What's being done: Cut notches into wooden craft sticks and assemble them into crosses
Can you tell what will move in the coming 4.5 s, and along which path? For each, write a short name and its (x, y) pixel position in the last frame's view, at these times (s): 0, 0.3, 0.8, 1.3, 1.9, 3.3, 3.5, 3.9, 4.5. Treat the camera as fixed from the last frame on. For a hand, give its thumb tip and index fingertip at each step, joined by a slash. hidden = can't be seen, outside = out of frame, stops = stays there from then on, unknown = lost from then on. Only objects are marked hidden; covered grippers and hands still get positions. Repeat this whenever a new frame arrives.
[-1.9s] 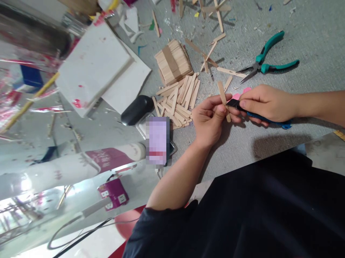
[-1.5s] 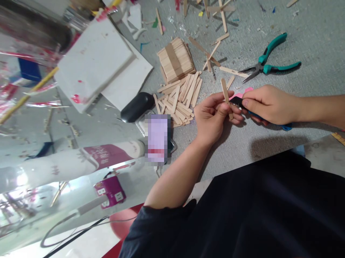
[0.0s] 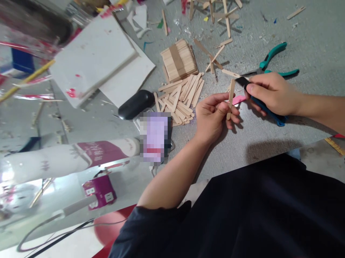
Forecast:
wooden craft stick: (230, 99) (242, 107) (245, 105) (236, 94) (242, 102) (254, 114) (253, 113) (249, 104) (248, 102)
blue utility knife: (261, 102) (262, 98) (265, 89) (276, 92) (263, 106) (268, 114) (268, 113) (265, 108) (275, 94)
left hand: (231, 99)/(232, 97) (248, 112)/(243, 105) (248, 110)/(244, 117) (243, 106)/(238, 114) (247, 118)/(238, 123) (249, 128)/(241, 134) (253, 127)/(241, 132) (255, 117)/(240, 126) (246, 107)/(241, 119)
right hand: (235, 91)/(254, 101) (233, 97)/(247, 95) (236, 92)/(251, 89) (253, 96)/(256, 98) (251, 110)/(249, 110) (258, 119)/(266, 120) (254, 117)/(261, 119) (254, 114)/(254, 111) (252, 103)/(239, 88)

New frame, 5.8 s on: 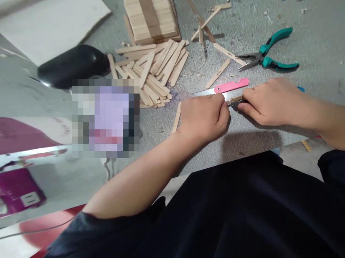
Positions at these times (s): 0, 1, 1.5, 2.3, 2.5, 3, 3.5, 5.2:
wooden craft stick: (233, 101) (233, 105) (233, 106) (233, 101) (232, 100) (228, 97) (227, 95) (227, 84)
blue utility knife: (267, 96) (269, 97) (270, 97) (271, 102) (271, 104) (265, 100) (261, 95) (253, 86)
left hand: (226, 105)/(220, 112) (224, 109)/(220, 115) (225, 110)/(220, 116) (224, 111)/(220, 118) (225, 110)/(220, 118) (221, 104)/(217, 115) (217, 99)/(212, 114) (226, 96)/(221, 113)
right hand: (236, 107)/(246, 105) (237, 108)/(250, 110) (236, 109)/(249, 113) (237, 108)/(247, 111) (236, 109)/(246, 113) (233, 105)/(237, 103) (232, 102)/(237, 96) (230, 104)/(230, 105)

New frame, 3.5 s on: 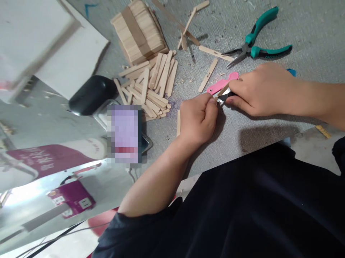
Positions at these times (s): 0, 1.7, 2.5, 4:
wooden craft stick: (221, 92) (217, 82) (232, 102) (230, 99)
blue utility knife: (257, 86) (244, 79) (250, 95) (270, 87)
left hand: (212, 99)/(209, 114) (218, 95)/(218, 112) (227, 108)/(225, 111) (227, 106)/(220, 115)
right hand: (226, 99)/(233, 92) (222, 102)/(225, 103) (238, 106)/(245, 107) (235, 103)/(247, 100)

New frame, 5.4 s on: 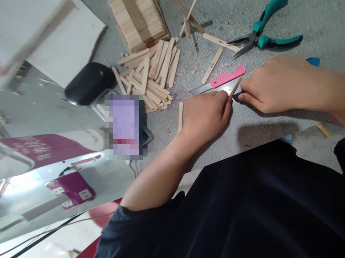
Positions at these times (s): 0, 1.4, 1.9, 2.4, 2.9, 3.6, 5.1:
wooden craft stick: (233, 90) (233, 88) (233, 90) (219, 77) (220, 69) (212, 57) (213, 51)
blue utility knife: (277, 79) (277, 82) (276, 82) (271, 76) (259, 76) (254, 79) (254, 79)
teal-handled needle-nose pliers: (261, 34) (261, 34) (261, 34) (261, 34) (261, 34) (262, 29) (245, 61)
left hand: (229, 99)/(224, 108) (229, 99)/(223, 109) (229, 98)/(225, 109) (216, 87)/(213, 105) (217, 85)/(217, 103) (213, 72)/(219, 85) (208, 76)/(222, 78)
right hand: (238, 98)/(253, 95) (235, 97)/(245, 95) (236, 96)/(248, 95) (236, 91)/(247, 88) (232, 98)/(231, 87) (257, 41)/(259, 30) (237, 85)/(249, 71)

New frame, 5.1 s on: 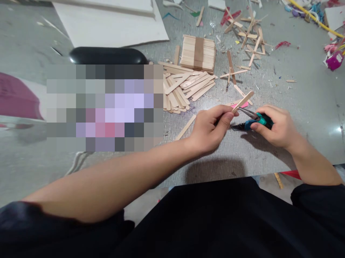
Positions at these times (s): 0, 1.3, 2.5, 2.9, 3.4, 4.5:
wooden craft stick: (241, 103) (241, 104) (236, 106) (234, 109) (232, 110) (234, 101)
teal-handled needle-nose pliers: (260, 118) (260, 118) (259, 121) (258, 123) (257, 125) (257, 119)
left hand: (232, 114)/(237, 117) (232, 111)/(237, 119) (240, 116)/(234, 107) (239, 117)/(228, 111) (241, 118)/(230, 112) (240, 111)/(232, 95)
right hand: (246, 126)/(253, 120) (248, 125)/(253, 120) (248, 127)/(252, 125) (247, 129)/(253, 129) (248, 129)/(252, 134) (247, 121)/(250, 124)

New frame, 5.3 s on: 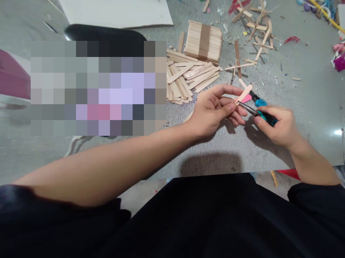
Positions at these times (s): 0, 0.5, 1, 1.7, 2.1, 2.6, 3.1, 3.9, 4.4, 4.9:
wooden craft stick: (241, 97) (242, 98) (235, 89) (221, 90) (227, 92) (237, 99) (230, 91) (233, 101) (233, 105) (233, 106)
blue utility knife: (261, 105) (261, 105) (261, 105) (266, 107) (271, 102) (272, 107) stops
teal-handled needle-nose pliers: (262, 116) (262, 116) (283, 89) (276, 96) stops
pink craft knife: (246, 99) (246, 99) (246, 99) (246, 99) (246, 99) (240, 111) (266, 101) (260, 98) (253, 101) (254, 102)
left hand: (245, 104)/(242, 94) (245, 104)/(242, 94) (239, 98)/(232, 93) (220, 96)/(215, 93) (228, 96)/(223, 94) (232, 104)/(232, 99) (235, 100)/(225, 96) (238, 106)/(231, 104) (233, 114)/(231, 107) (232, 112)/(233, 109)
right hand: (252, 118)/(252, 117) (252, 118)/(252, 117) (273, 93)/(276, 89) (259, 109)/(261, 107) (249, 103)/(248, 98) (237, 108)/(236, 109) (252, 105)/(250, 105) (234, 112)/(244, 121) (234, 115)/(246, 125) (235, 116)/(247, 126)

